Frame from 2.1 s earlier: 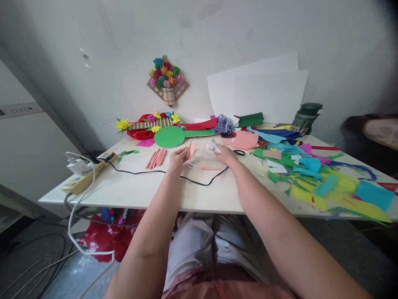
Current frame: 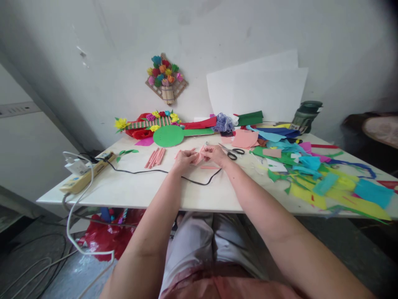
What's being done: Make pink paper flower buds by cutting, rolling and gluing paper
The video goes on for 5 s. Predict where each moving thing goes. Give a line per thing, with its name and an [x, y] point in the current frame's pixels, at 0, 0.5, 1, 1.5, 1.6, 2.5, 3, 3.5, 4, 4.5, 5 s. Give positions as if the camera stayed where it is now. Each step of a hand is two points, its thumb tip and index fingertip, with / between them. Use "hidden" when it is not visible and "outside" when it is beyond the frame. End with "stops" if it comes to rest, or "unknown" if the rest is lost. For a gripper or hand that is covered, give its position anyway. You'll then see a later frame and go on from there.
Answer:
right hand: [200, 153]/[203, 156] [205, 142]/[207, 148] [201, 148]/[207, 153] [201, 145]/[203, 154] [199, 149]/[203, 156] [198, 148]/[203, 152] [199, 149]/[204, 151] [200, 148]/[204, 150] [200, 148]/[204, 153] stops

